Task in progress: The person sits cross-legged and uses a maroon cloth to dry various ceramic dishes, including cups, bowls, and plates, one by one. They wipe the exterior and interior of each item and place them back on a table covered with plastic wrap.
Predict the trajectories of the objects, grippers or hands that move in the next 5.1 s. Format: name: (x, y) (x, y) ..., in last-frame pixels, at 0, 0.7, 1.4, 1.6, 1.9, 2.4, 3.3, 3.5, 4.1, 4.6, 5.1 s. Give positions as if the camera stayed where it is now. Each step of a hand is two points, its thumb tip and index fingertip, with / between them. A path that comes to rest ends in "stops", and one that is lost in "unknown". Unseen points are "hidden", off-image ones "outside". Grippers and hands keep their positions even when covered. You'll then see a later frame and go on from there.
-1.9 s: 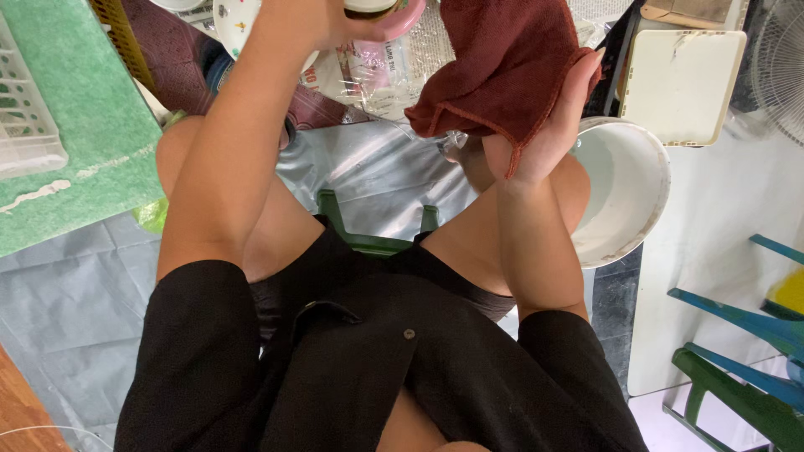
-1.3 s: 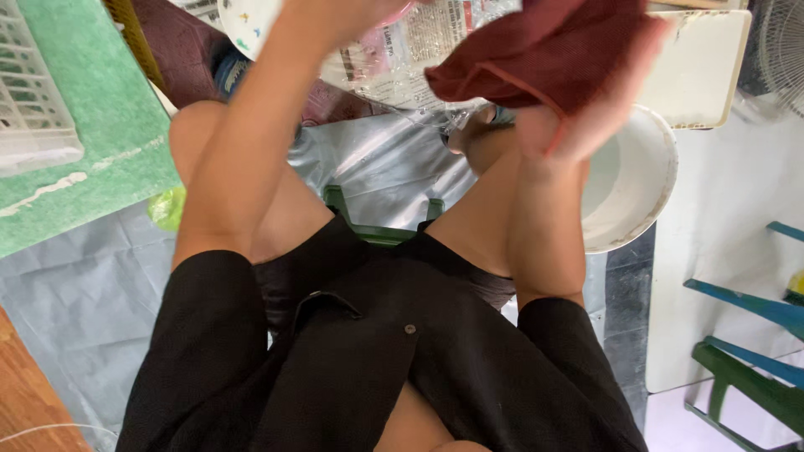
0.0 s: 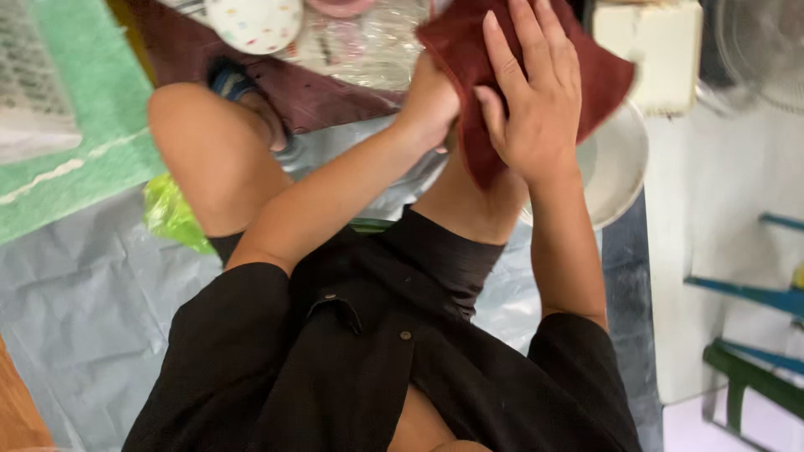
maroon cloth: (515, 78) (427, 48) (357, 48) (359, 47) (481, 19) (303, 74) (324, 100) (329, 79) (449, 15) (386, 75) (408, 28)
small white ceramic lid with green pattern: (566, 130) (389, 37) (335, 45) (330, 42) (353, 57) (362, 40) (322, 33) (310, 27) (365, 52) (358, 49) (367, 38)
left hand: (485, 52)/(497, 31) (364, 45)/(376, 35) (317, 43)/(370, 27) (290, 27)/(350, 2) (300, 25)/(379, 13) (355, 83)/(358, 45) (281, 51)/(344, 15) (254, 42)/(337, 5) (303, 30)/(345, 26) (332, 62)/(335, 38) (348, 48)/(338, 26)
right hand: (481, 86)/(494, 20) (437, 33)/(430, 22) (372, 101)/(358, 71) (385, 85)/(374, 62) outside (347, 118)/(323, 54) (348, 129)/(323, 93) (367, 86)/(339, 55) (485, 24)/outside (394, 62)/(418, 2) (396, 57)/(417, 31)

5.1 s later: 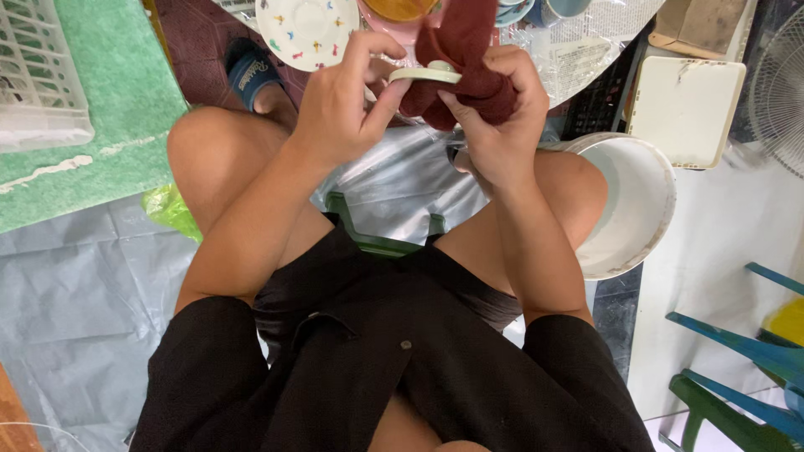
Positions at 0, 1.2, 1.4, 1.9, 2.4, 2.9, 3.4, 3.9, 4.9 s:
maroon cloth: (467, 73) (424, 91) (427, 117) (339, 198) (236, 352) (213, 402) (299, 277) (487, 110) (611, 29)
small white ceramic lid with green pattern: (425, 75) (395, 116) (395, 128) (311, 246) (213, 416) outside (248, 356) (453, 91) (332, 23)
left hand: (403, 82)/(397, 59) (407, 122)/(385, 99) (402, 139)/(370, 118) (313, 254)/(285, 241) (209, 407)/(203, 394) outside (260, 346)/(213, 330) (409, 105)/(415, 75) (335, 7)/(293, 3)
right hand: (448, 97)/(477, 79) (433, 124)/(436, 98) (422, 134)/(440, 112) (370, 215)/(365, 193) (273, 396)/(226, 321) (229, 417)/(197, 376) (326, 337)/(298, 249) (487, 128)/(509, 99) (711, 67)/outside

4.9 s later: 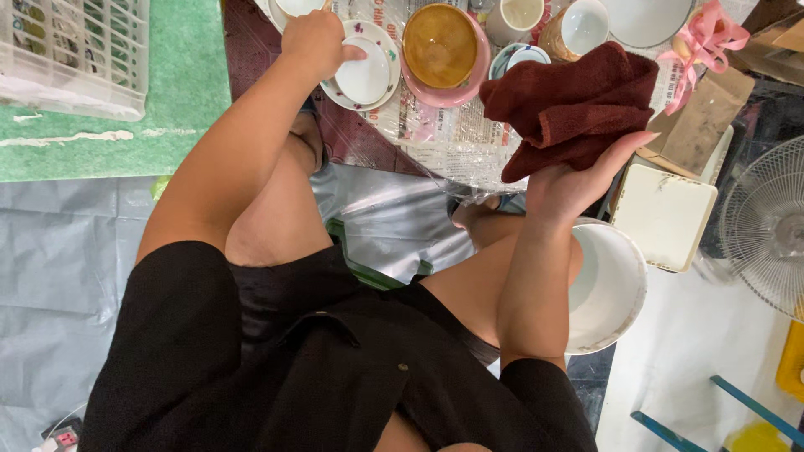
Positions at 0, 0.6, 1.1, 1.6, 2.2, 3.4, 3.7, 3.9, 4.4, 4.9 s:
maroon cloth: (575, 108) (551, 101) (579, 112) (617, 158) (579, 348) (493, 63) (446, 66) (437, 88) (453, 91) (457, 87)
small white ceramic lid with green pattern: (359, 70) (361, 49) stops
amber bowl: (440, 46) (440, 46) (465, 65) (489, 81) (664, 269) (437, 75) (426, 58) (421, 62) (440, 66) (437, 70)
left hand: (364, 58)/(330, 50) (365, 56)/(348, 21) unknown
right hand: (646, 146)/(626, 91) (627, 132)/(606, 87) (659, 128)/(635, 81) (699, 195)/(674, 147) (620, 389)/(614, 342) (483, 69)/(516, 44) (414, 96)/(424, 51) (415, 129)/(418, 102) (423, 98)/(420, 79) (421, 92)/(434, 50)

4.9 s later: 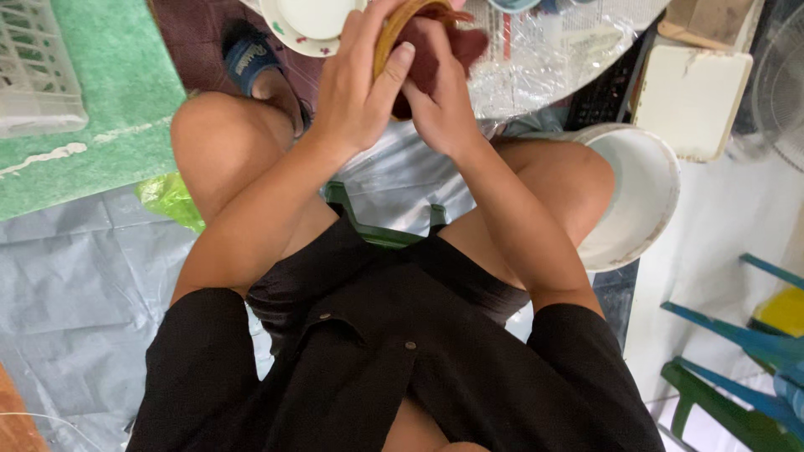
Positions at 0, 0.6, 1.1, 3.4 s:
maroon cloth: (440, 53) (440, 51) (457, 41) (503, 58)
amber bowl: (412, 40) (419, 46) (421, 45) outside
left hand: (406, 51)/(399, 3) (412, 51)/(402, 4) (426, 59)/(408, 9) outside
right hand: (398, 66)/(405, 11) (396, 70)/(408, 20) (424, 62)/(435, 14) (547, 32)/outside

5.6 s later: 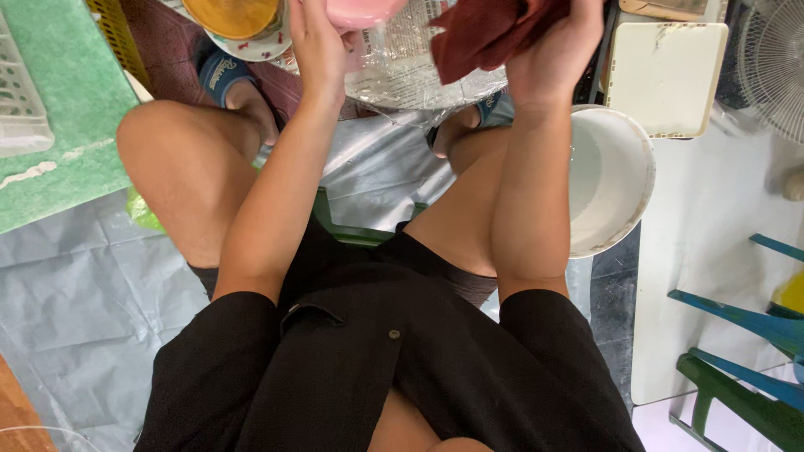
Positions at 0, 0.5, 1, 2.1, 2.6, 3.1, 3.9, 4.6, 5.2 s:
maroon cloth: (492, 31) (618, 211) (626, 301) (405, 65) (325, 31) (397, 61) (270, 114) (269, 108) (317, 108)
wide pink and white bowl: (362, 8) (534, 81) hidden (373, 57) (298, 26) (328, 47) (207, 74) (192, 73) (283, 137)
left hand: outside (489, 27)/(481, 49) unknown
right hand: outside (684, 235)/(697, 200) (668, 324)/(667, 294) (376, 100)/(425, 7) (347, 126)/(326, 50) (452, 71)/(421, 33) (327, 170)/(292, 138) (309, 188)/(277, 146) (326, 102)/(290, 33)

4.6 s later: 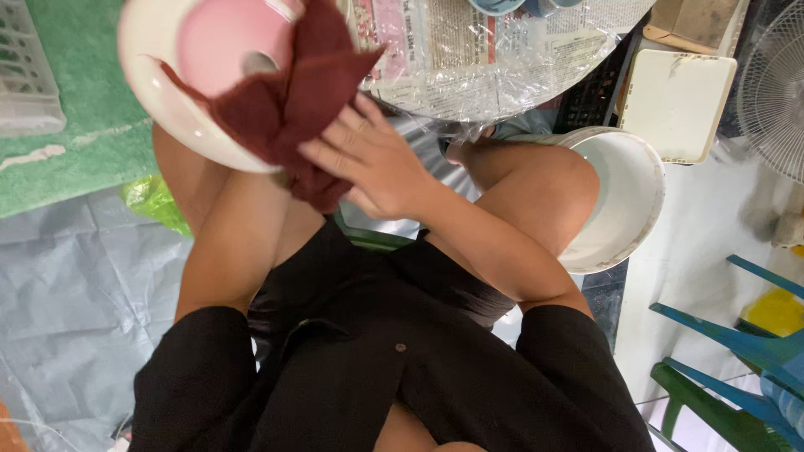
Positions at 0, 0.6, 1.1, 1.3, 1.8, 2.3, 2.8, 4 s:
maroon cloth: (297, 105) (346, 109) (253, 93) (323, 131) (257, 140) (321, 118) (364, 132) (415, 70)
wide pink and white bowl: (224, 65) (309, 136) (194, 80) (279, 99) (246, 103) (246, 130) (299, 168) (415, 96)
left hand: (292, 34)/outside (370, 109)/(377, 71) (311, 59)/(323, 23) (316, 76)/(335, 35) (262, 62)/(306, 48) (308, 94)/(325, 51) (374, 152)/(365, 75) (384, 104)/(393, 127)
right hand: (330, 189)/(303, 144) (354, 103)/(329, 31) (320, 164)/(276, 122) (337, 190)/(315, 140) (312, 200)/(261, 198) (326, 206)/(316, 164) (376, 192)/(373, 182) (455, 58)/(456, 66)

